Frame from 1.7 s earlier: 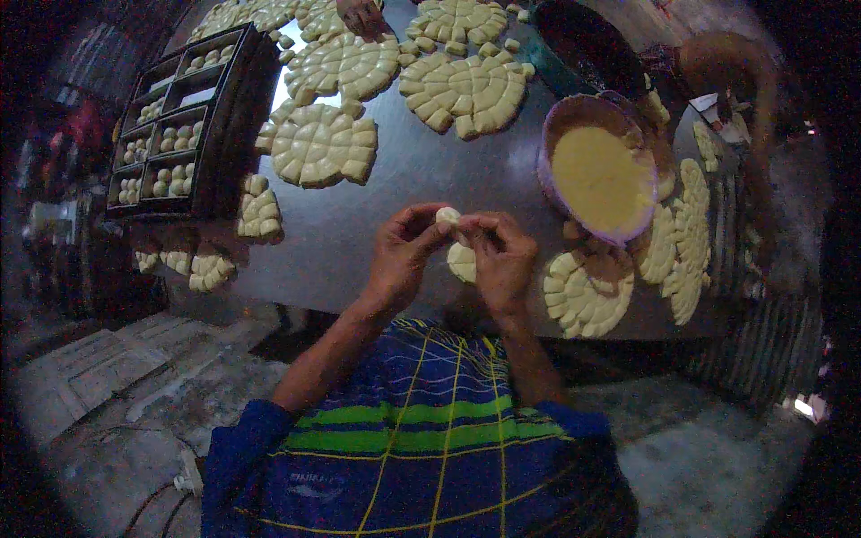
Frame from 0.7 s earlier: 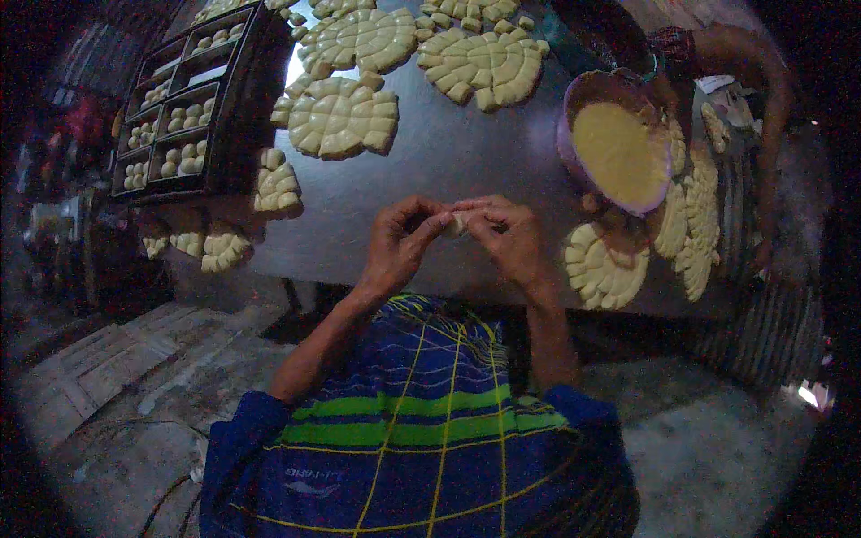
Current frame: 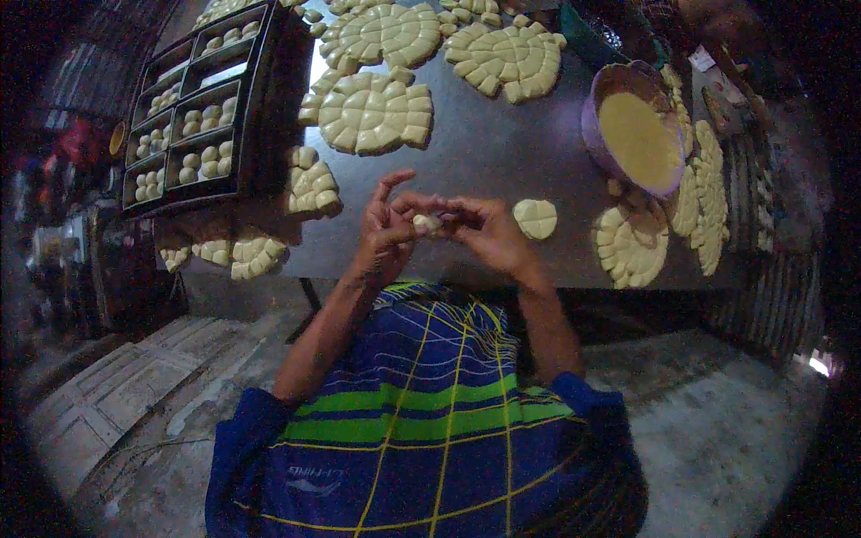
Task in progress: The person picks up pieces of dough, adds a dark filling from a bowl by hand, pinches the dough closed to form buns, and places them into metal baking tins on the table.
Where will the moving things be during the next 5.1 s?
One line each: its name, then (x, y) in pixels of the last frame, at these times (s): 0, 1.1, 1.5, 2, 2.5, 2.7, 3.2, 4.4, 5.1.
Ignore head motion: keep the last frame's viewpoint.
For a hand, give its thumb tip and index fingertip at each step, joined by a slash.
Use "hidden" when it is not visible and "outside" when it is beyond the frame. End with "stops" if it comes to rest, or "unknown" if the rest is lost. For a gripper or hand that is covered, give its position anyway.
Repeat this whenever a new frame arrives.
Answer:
small dough piece: (545, 213) (549, 221) (639, 188) (577, 211) (570, 203) (565, 198) (567, 196) (688, 58) (611, 57)
left hand: (420, 226)/(408, 171) (518, 268)/(541, 238) (527, 261)/(537, 225) (520, 166)/(557, 177) (501, 164)/(531, 166) (505, 157)/(537, 152) (506, 152)/(531, 152) (472, 177)/(474, 176) (431, 175)/(433, 177)
right hand: (445, 231)/(437, 210) (544, 218)/(540, 210) (642, 197)/(640, 190) (542, 222)/(548, 195) (548, 213)/(550, 190) (535, 218)/(538, 193) (530, 216)/(534, 193) (686, 73)/(683, 57) (605, 61)/(599, 62)

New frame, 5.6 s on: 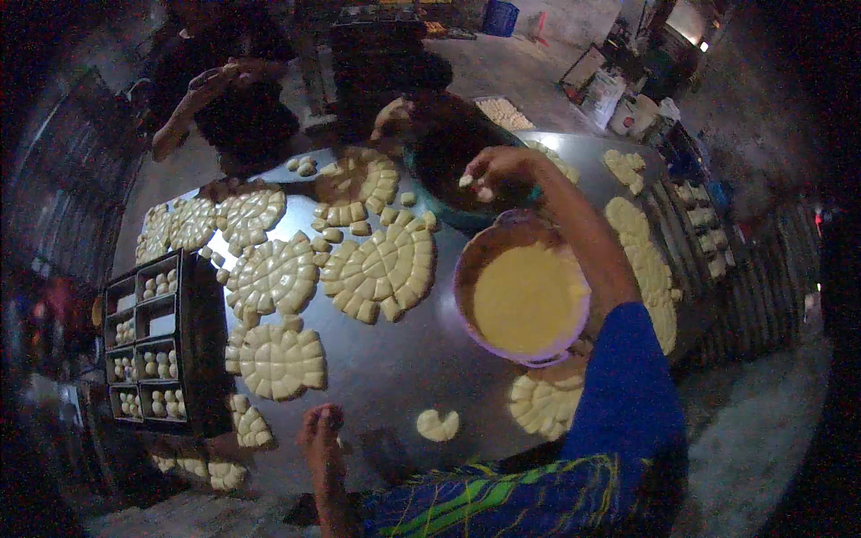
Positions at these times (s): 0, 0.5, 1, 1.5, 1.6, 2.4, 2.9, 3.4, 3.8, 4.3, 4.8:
small dough piece: (474, 186) (412, 376) (399, 420) (420, 456) (410, 460) (384, 432) (383, 442) (382, 461) (355, 485) (333, 464) (333, 452)
left hand: (327, 413)/(331, 410) (393, 399)/(411, 382) (361, 415)/(379, 403) (409, 453)/(410, 439) (387, 438)/(394, 427) (382, 430)/(380, 410) (382, 431)/(388, 419) (388, 459)/(387, 450) (358, 483)/(343, 456) (297, 458)/(291, 429) (304, 459)/(305, 446)
right hand: (479, 190)/(464, 187) (428, 384)/(410, 330) (427, 424)/(418, 408) (435, 442)/(424, 431) (432, 444)/(417, 435) (399, 423)/(396, 407) (402, 453)/(386, 445) (392, 452)/(394, 444) (366, 475)/(368, 463) (351, 461)/(344, 449) (410, 437)/(399, 424)

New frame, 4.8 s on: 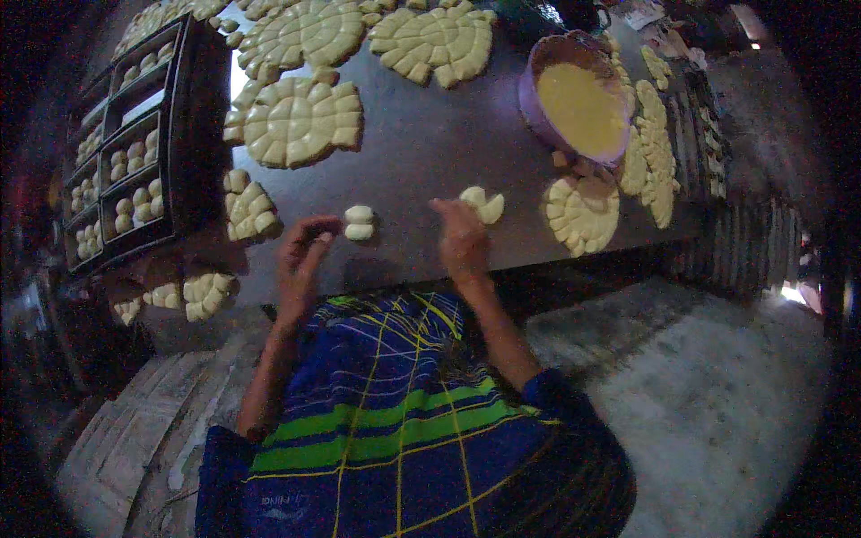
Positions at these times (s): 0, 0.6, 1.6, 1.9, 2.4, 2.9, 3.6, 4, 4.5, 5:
small dough piece: (494, 207) (495, 224) (471, 208) (513, 192) (574, 172) (563, 140) (592, 137) (534, 165) (477, 182) (439, 222)
left hand: (327, 239)/(329, 222) (453, 243)/(474, 214) (443, 160)/(469, 155) (506, 218)/(512, 198) (517, 195)/(509, 188) (432, 193)/(432, 193) (489, 183)/(494, 183) (506, 179)/(512, 181) (471, 191)/(461, 178) (418, 201)/(425, 204)
right hand: (447, 219)/(439, 201) (498, 234)/(499, 224) (459, 215)/(459, 190) (492, 225)/(473, 220) (572, 189)/(563, 167) (565, 147)/(555, 140) (597, 147)/(572, 119) (541, 177)/(534, 131) (488, 215)/(479, 204) (469, 219)/(463, 205)

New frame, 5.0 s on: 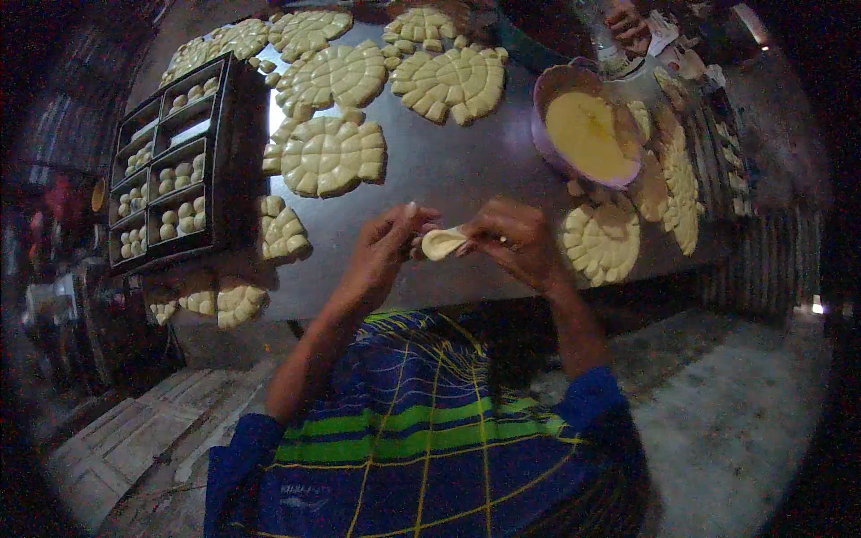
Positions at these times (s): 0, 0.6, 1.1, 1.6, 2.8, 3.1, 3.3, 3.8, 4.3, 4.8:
small dough piece: (443, 242) (430, 219) (428, 223) (426, 234) (402, 260) stops
small dough piece: (503, 247) (503, 247) (503, 247) (503, 247) (503, 247) (501, 243) (499, 245) (560, 274) (476, 241) hidden
left hand: (426, 224)/(435, 228) (418, 222)/(427, 205) (414, 212)/(424, 208) (426, 238)/(429, 235) (304, 236)/(310, 210) (401, 264)/(412, 244) (477, 257)/(496, 239) (495, 243)/(497, 222) (463, 200)/(494, 207) (504, 231)/(503, 211)
right hand: (475, 242)/(467, 228) (436, 229)/(445, 208) (439, 246)/(431, 218) (430, 233)/(430, 224) (413, 272)/(407, 261) (496, 248)/(510, 235) (489, 255)/(504, 240) (557, 278)/(562, 260) (476, 252)/(477, 228) (482, 227)/(458, 224)

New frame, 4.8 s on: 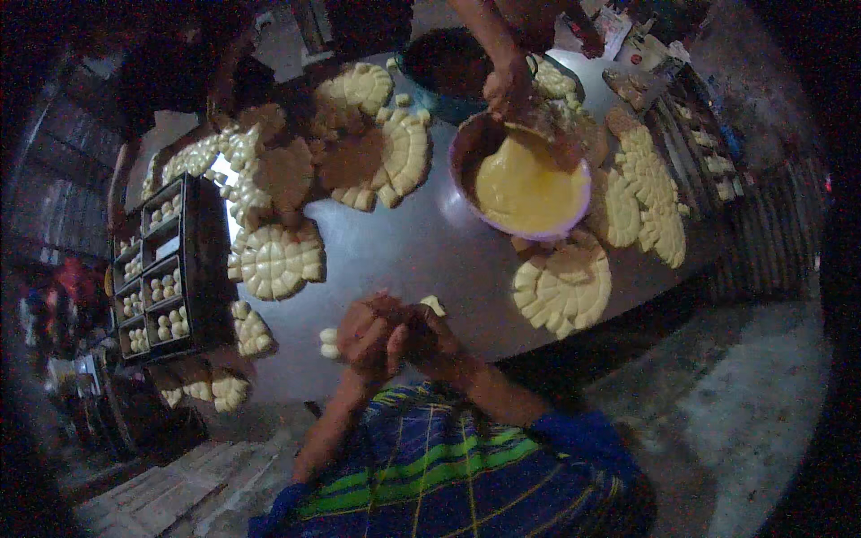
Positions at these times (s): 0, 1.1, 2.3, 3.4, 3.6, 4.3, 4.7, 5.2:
small dough piece: hidden (470, 107) (374, 286) (392, 328) (393, 339) (352, 321) (352, 316) (357, 330)
left hand: (400, 330)/(405, 305) (274, 308)/(286, 307) (365, 306)/(381, 300) (384, 327)/(387, 317) (379, 332)/(388, 323) (351, 316)/(366, 300) (357, 309)/(359, 291) (364, 322)/(370, 313)
right hand: (397, 320)/(379, 318) (457, 101)/(453, 103) (396, 300)/(385, 239) (419, 322)/(395, 305) (417, 323)/(395, 313) (371, 338)/(357, 314) (379, 325)/(373, 299) (385, 331)/(369, 316)

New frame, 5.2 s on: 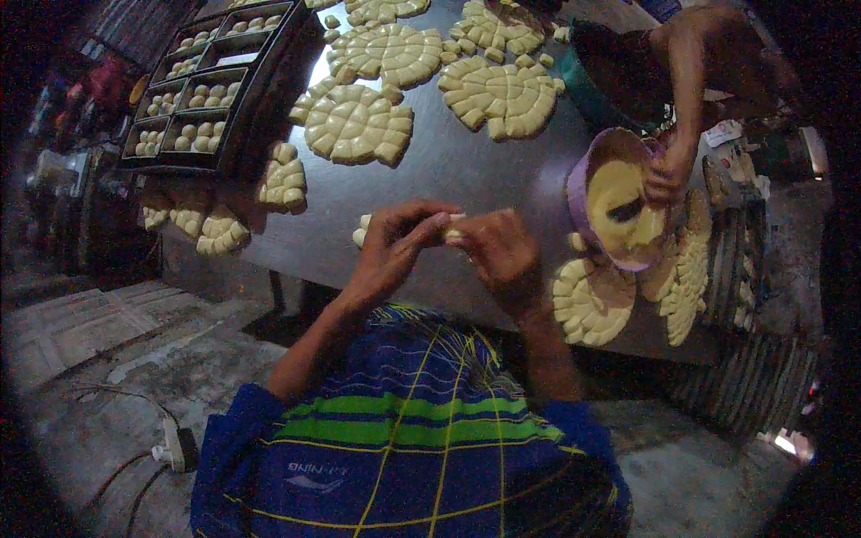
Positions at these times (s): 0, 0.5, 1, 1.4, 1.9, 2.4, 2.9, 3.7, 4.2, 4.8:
small dough piece: (453, 227) (449, 244) (405, 217) (397, 231) (397, 233) (397, 233) (397, 233) (397, 233) (397, 233) hidden
small dough piece: (481, 252) (481, 252) (481, 252) (481, 252) (479, 246) (484, 228) (552, 151) (600, 94) (601, 92) (541, 98)
left hand: (448, 224)/(452, 220) (441, 237)/(439, 237) (409, 217)/(407, 159) (341, 196)/(343, 174) (346, 213)/(349, 199) (444, 240)/(445, 222) (496, 283)/(505, 251) (336, 166)/(341, 168) (354, 157)/(359, 159) (453, 166)/(475, 167)
right hand: (460, 244)/(460, 221) (453, 233)/(452, 227) (421, 221)/(425, 191) (410, 244)/(403, 227) (484, 246)/(492, 241) (479, 243)/(489, 229) (436, 285)/(424, 269) (593, 94)/(583, 88) (597, 94)/(583, 89) (542, 130)/(546, 87)

